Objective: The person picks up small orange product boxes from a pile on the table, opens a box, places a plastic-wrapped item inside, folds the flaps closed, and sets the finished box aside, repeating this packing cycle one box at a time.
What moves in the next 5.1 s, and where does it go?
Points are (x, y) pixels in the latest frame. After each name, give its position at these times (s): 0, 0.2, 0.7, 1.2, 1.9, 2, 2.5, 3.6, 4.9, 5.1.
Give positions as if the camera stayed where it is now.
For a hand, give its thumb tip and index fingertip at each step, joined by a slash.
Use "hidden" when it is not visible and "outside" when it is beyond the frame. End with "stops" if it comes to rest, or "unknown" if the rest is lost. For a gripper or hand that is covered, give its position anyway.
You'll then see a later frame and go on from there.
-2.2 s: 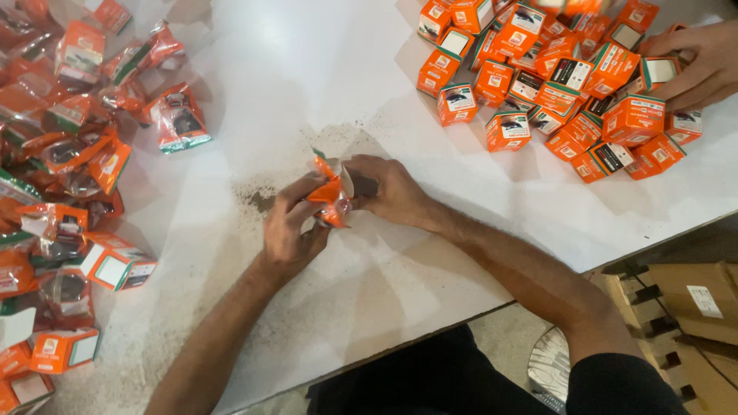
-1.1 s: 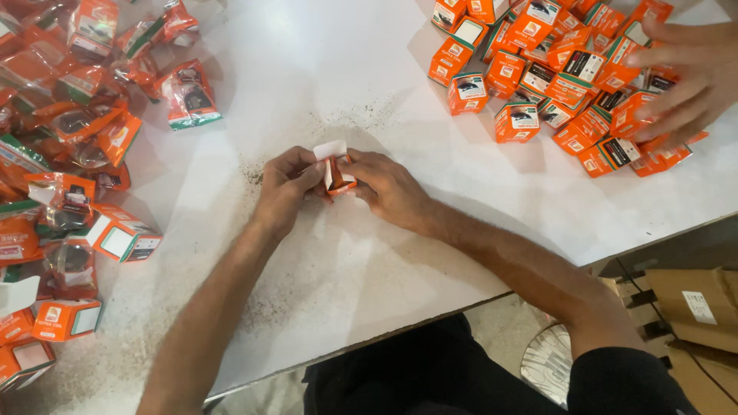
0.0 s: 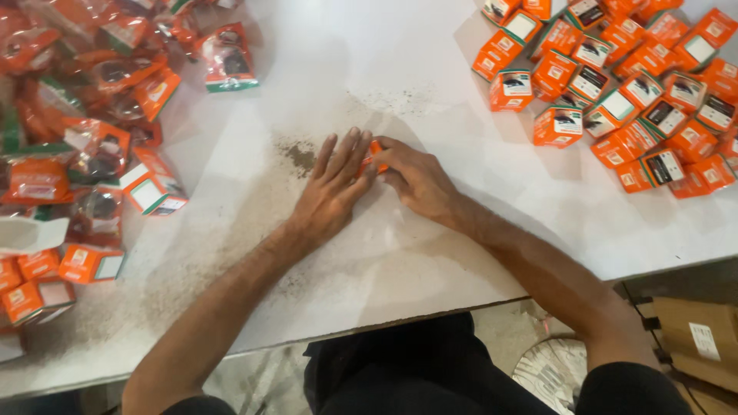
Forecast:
small orange product box: (374, 158) (410, 120) (478, 70) stops
small orange product box: (152, 184) (152, 184) (382, 143) (376, 149) (367, 159) (369, 156) (362, 160) (364, 159) (450, 88) (450, 88)
small orange product box: hidden outside outside outside outside outside outside outside (368, 156) (357, 164)
orange plastic-wrapped item: (227, 58) (227, 58) (227, 58) (289, 107) (365, 162) (368, 159) (357, 162) hidden hidden hidden
orange plastic-wrapped item: hidden hidden hidden hidden hidden hidden hidden hidden (234, 55) (284, 120)
left hand: (356, 181)/(375, 162) (281, 177)/(254, 146) (355, 195)/(365, 134) (282, 113)/(283, 89) (359, 164)/(355, 163) (353, 155)/(343, 138) (334, 158)/(357, 150) (364, 192)/(372, 169) (241, 45)/outside (288, 119)/(278, 102)
right hand: (383, 177)/(375, 160) (410, 143)/(412, 118) (373, 180)/(380, 124) (375, 173)/(378, 133) (367, 186)/(366, 144) (368, 185)/(368, 144) (375, 184)/(359, 153) (382, 178)/(376, 160) (370, 182)/(378, 141) (374, 190)/(368, 136)

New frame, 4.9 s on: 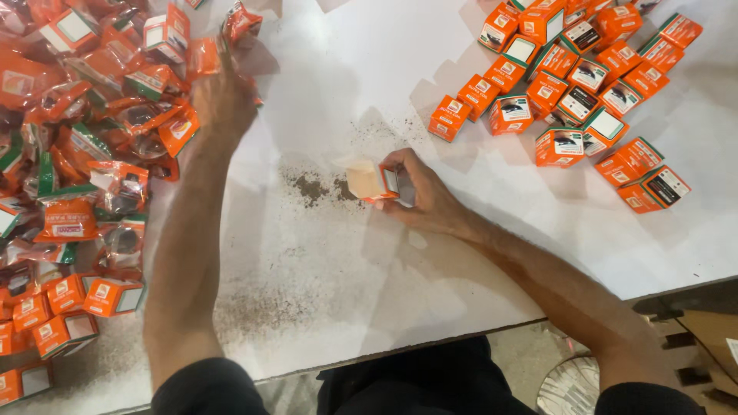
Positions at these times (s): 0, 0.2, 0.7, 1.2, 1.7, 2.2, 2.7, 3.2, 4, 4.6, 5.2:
small orange product box: (374, 182) (364, 190) (385, 191) (382, 196) (368, 189) (371, 192) (374, 194) (399, 120) stops
small orange product box: (167, 35) (167, 35) (167, 35) (167, 35) (167, 35) (167, 35) (167, 35) (167, 35) (299, 66) (382, 184) (373, 185)
orange plastic-wrapped item: (247, 92) (294, 150) (378, 193) (378, 192) (361, 190) (364, 188) hidden hidden hidden hidden hidden
orange plastic-wrapped item: (241, 23) (241, 23) (241, 23) (241, 23) (241, 23) (241, 23) (241, 23) (241, 23) (241, 23) (318, 159) (373, 206)
left hand: (253, 83)/(219, 37) (297, 149)/(288, 134) (370, 208)/(374, 195) (366, 193)/(364, 190) (366, 188)/(362, 184) (356, 186)/(359, 169) (363, 208)/(369, 198) (304, 136)/(291, 106) (249, 89)/(253, 87) (318, 183)/(304, 131) (368, 204)/(374, 186)
right hand: (377, 206)/(384, 167) (381, 213)/(374, 163) (381, 216)/(380, 185) (380, 215)/(379, 177) (384, 214)/(371, 178) (380, 209)/(381, 183) (378, 208)/(382, 172) (417, 157)/(422, 111) (372, 205)/(384, 153) (372, 208)/(382, 159) (380, 220)/(374, 172)

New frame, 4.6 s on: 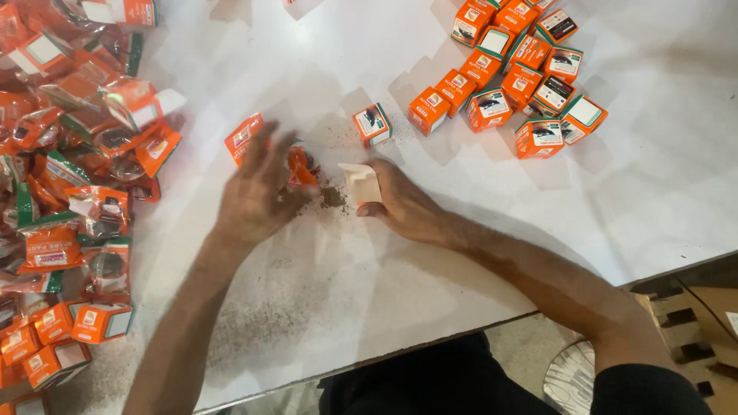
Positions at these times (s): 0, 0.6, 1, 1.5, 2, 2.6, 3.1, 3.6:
small orange product box: (366, 188) (357, 189) (353, 192) (351, 196) (356, 197) (363, 205) (362, 204) (355, 146)
orange plastic-wrapped item: (300, 167) (358, 211) (357, 198) (353, 196) (359, 202) hidden hidden hidden
left hand: (302, 191)/(283, 141) (354, 209)/(357, 191) (354, 202)/(360, 184) (360, 196)/(356, 184) (351, 188)/(355, 189) (369, 220)/(361, 196) (371, 232)/(355, 217) (240, 115)/(220, 90)
right hand: (359, 212)/(365, 162) (369, 224)/(358, 176) (364, 223)/(358, 178) (369, 215)/(365, 176) (375, 215)/(386, 153) (373, 215)/(371, 186) (368, 224)/(359, 177) (371, 158)/(349, 130)

